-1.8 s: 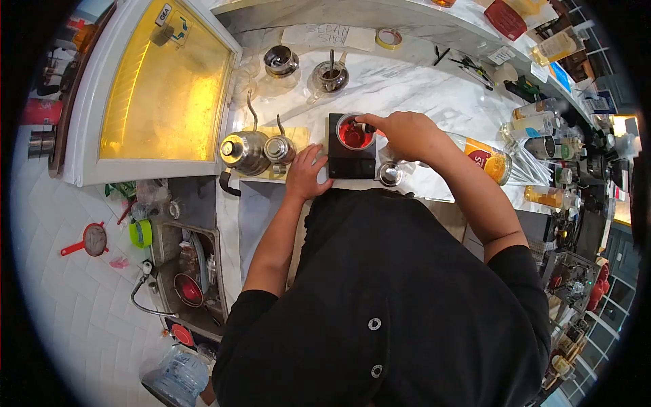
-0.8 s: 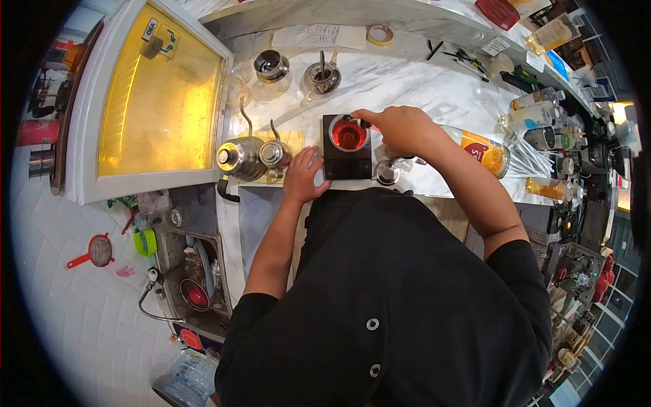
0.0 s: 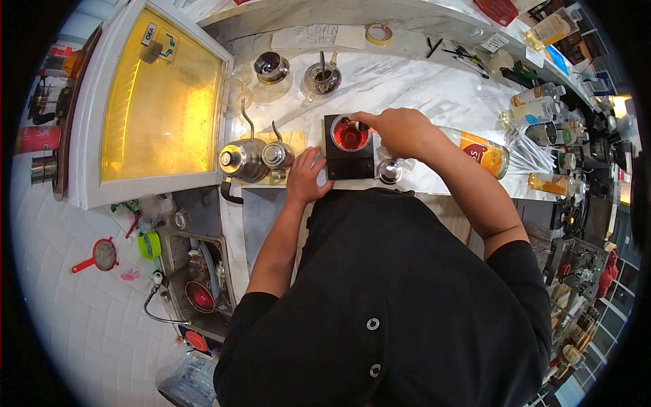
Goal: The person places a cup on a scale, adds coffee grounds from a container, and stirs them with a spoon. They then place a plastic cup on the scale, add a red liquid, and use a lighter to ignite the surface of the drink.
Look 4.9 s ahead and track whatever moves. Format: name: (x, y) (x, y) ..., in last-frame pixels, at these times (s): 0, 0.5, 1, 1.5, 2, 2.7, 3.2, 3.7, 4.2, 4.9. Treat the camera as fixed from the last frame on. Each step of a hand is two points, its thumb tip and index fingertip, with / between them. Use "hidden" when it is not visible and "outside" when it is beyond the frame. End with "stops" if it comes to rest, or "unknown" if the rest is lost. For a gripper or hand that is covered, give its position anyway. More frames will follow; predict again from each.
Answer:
glass syrup bottle with orange label and pour spout: (469, 148) (471, 160) (472, 154) (470, 161) (475, 167) (479, 192) (463, 195) (463, 201) (467, 192) (464, 206)
right hand: (387, 134)/(355, 116) (395, 143)/(362, 124) (393, 136)/(361, 115) (392, 145)/(360, 123) (393, 142)/(363, 119) (392, 150)/(367, 119) (380, 146)/(356, 118) (380, 155)/(361, 130) (385, 146)/(360, 119) (379, 155)/(364, 119)

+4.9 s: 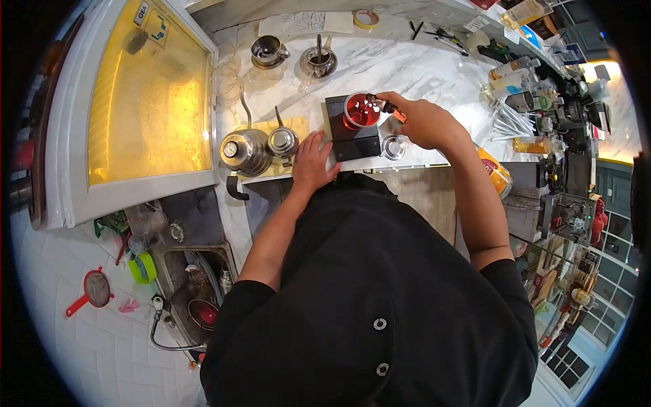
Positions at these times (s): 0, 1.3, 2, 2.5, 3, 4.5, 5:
glass syrup bottle with orange label and pour spout: (484, 164) (486, 146) (487, 148) (491, 154) (490, 148) stops

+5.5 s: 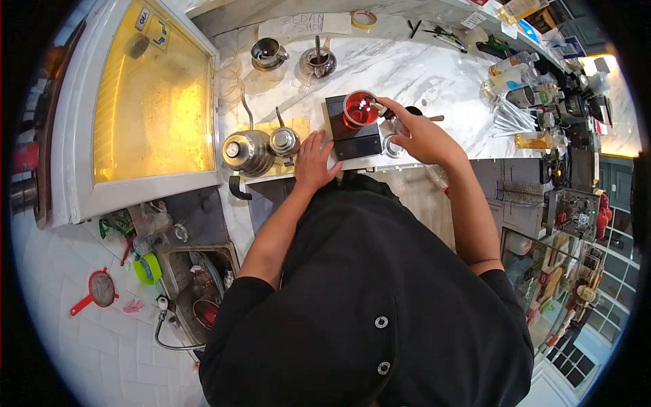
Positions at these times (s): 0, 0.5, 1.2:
glass syrup bottle with orange label and pour spout: (437, 175) (435, 203) (439, 207)
left hand: (338, 160)/(331, 140) (345, 166)/(333, 154) (426, 197)/(427, 187)
right hand: (397, 137)/(381, 95) (399, 161)/(412, 110) (428, 213)/(426, 195)

